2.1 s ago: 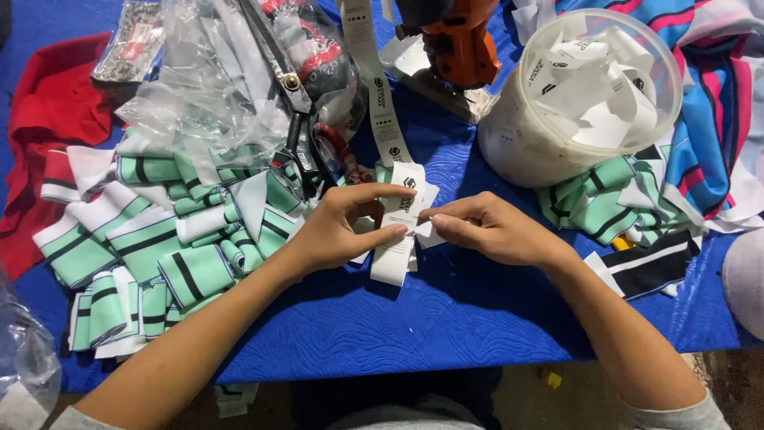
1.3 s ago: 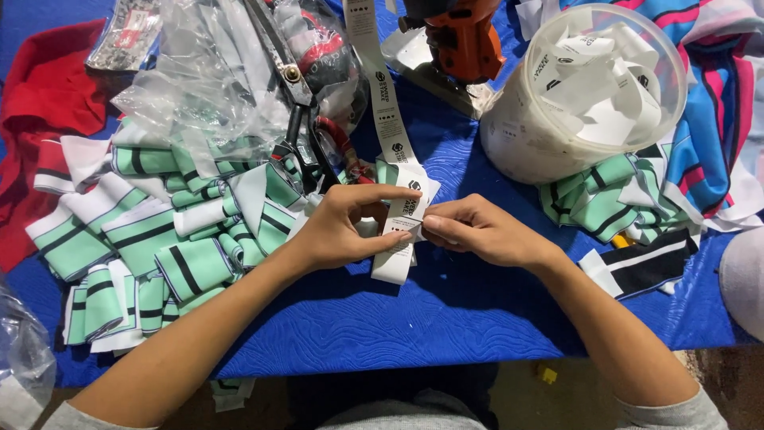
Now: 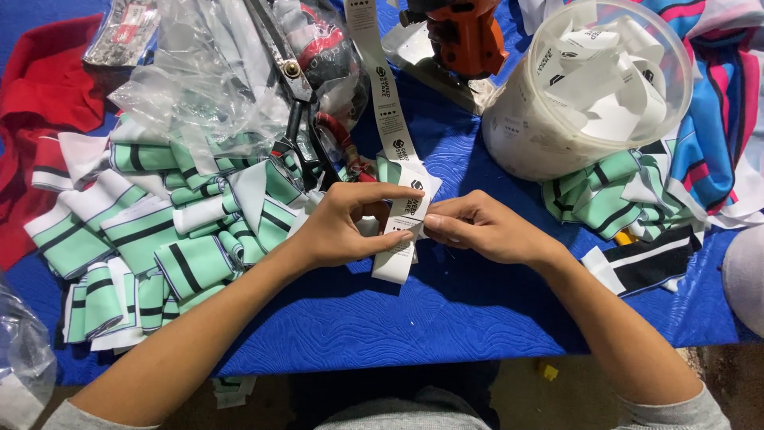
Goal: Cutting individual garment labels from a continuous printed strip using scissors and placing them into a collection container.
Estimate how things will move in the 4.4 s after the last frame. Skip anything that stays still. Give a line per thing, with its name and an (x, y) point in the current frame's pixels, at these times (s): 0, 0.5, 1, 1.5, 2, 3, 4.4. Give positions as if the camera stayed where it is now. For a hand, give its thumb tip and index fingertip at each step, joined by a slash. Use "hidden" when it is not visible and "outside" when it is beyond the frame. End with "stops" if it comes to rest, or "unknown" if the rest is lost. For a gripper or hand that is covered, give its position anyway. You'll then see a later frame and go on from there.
right hand: (422, 217)/(432, 255) (421, 221)/(440, 259) (420, 221)/(433, 260) (423, 221)/(418, 248) (424, 222)/(422, 251) (415, 222)/(432, 256) (412, 224)/(440, 257)

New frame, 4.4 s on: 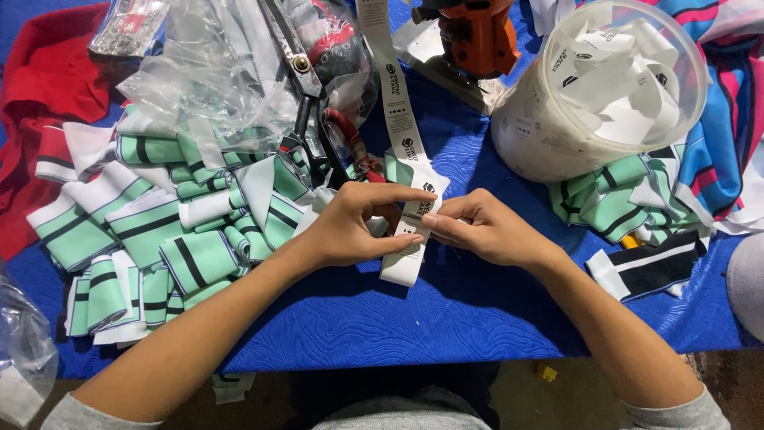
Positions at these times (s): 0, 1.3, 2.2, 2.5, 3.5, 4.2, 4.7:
long white printed label strip: (401, 124) (393, 92) (396, 118) (395, 118) (396, 113) (403, 139) (396, 136)
thread snips wrapped in white cloth: (426, 221) (454, 166) stops
cut white garment label: hidden (393, 143) (427, 206) (427, 211) (437, 208) (620, 120) (614, 108)
left hand: (417, 240)/(434, 195) (398, 185)/(390, 136) (415, 215)/(415, 204) (418, 221)/(416, 195) (410, 210)/(416, 213) (437, 286)/(454, 261) (414, 223)/(404, 190)
right hand: (421, 223)/(447, 258) (410, 238)/(401, 234) (421, 219)/(424, 203) (429, 210)/(432, 194) (427, 214)/(430, 200) (596, 141)/(588, 115) (566, 124)/(574, 141)

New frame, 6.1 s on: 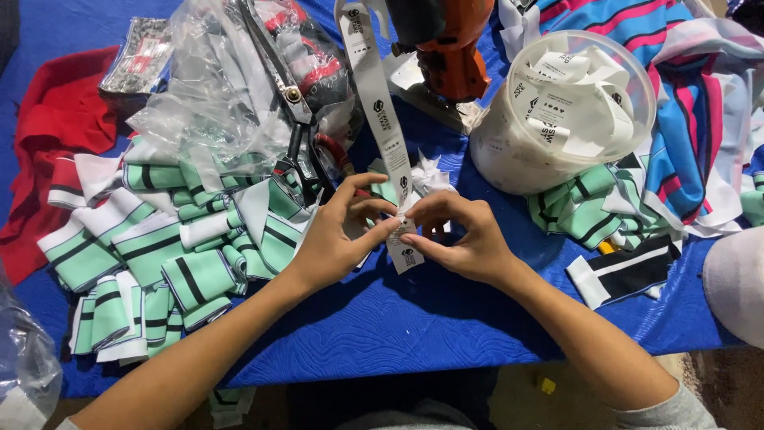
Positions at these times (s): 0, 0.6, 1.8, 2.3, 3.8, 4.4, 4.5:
thread snips wrapped in white cloth: (430, 180) (430, 183) (430, 214) (431, 216) (425, 218) stops
left hand: (397, 225)/(388, 178) (388, 222)/(358, 169) (393, 223)/(397, 190) (392, 224)/(397, 188) (397, 236)/(406, 196) stops
right hand: (404, 236)/(406, 215) (425, 199)/(428, 164) (424, 212)/(409, 207) (426, 217)/(407, 212) (408, 220)/(420, 244) stops

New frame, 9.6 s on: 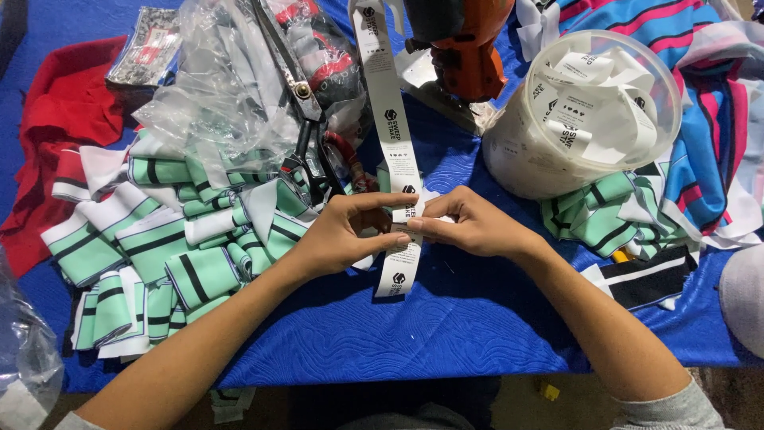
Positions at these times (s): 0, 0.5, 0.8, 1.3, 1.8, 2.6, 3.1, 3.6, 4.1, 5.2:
long white printed label strip: (399, 150) (379, 120) (380, 124) (391, 134) (394, 152) (395, 148) (403, 146) (395, 157) (402, 169) (391, 169)
thread snips wrapped in white cloth: (426, 222) (444, 193) (460, 197) (460, 197) (460, 197) (444, 184) (456, 206) (451, 252) (457, 214) (436, 196)
cut white garment label: hidden (381, 188) (388, 192) (588, 115) stops
left hand: (405, 244)/(413, 197) (388, 199)/(374, 143) (399, 213)/(389, 159) (408, 242)/(414, 203) (385, 212)/(388, 210) (412, 253)/(408, 235) (423, 266)/(430, 264) (390, 207)/(374, 154) (413, 258)/(408, 185) (398, 214)/(400, 184)
right hand: (411, 227)/(435, 249) (423, 193)/(423, 171) (407, 224)/(408, 214) (581, 129)/(581, 103) (545, 142)/(565, 119) (450, 191)/(441, 160) (424, 211)/(432, 219) (418, 275)/(434, 273) (422, 229)/(427, 226) (438, 193)/(419, 205)

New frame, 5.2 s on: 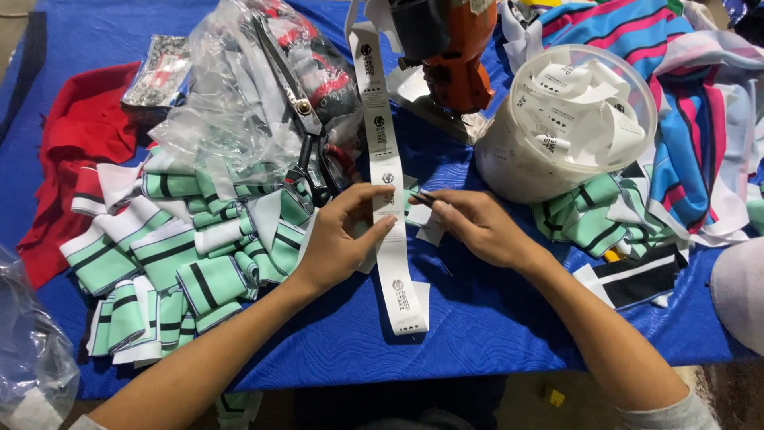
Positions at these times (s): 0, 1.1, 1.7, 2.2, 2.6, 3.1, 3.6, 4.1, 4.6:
long white printed label strip: (387, 177) (401, 185) stops
thread snips wrapped in white cloth: (430, 201) (430, 228) (426, 232) (426, 234) (426, 234) (424, 227) (426, 234) stops
left hand: (395, 218)/(396, 191) (402, 242)/(410, 209) (405, 241)/(415, 209) (403, 243)/(414, 211) (403, 244)/(413, 210) (400, 237)/(409, 202) (400, 243)/(414, 208) stops
right hand: (431, 198)/(415, 210) (433, 229)/(413, 229) (415, 236)/(403, 242) (418, 239)/(399, 232) (416, 238)/(399, 230) (418, 229)/(401, 228) (415, 236)/(397, 231) stops

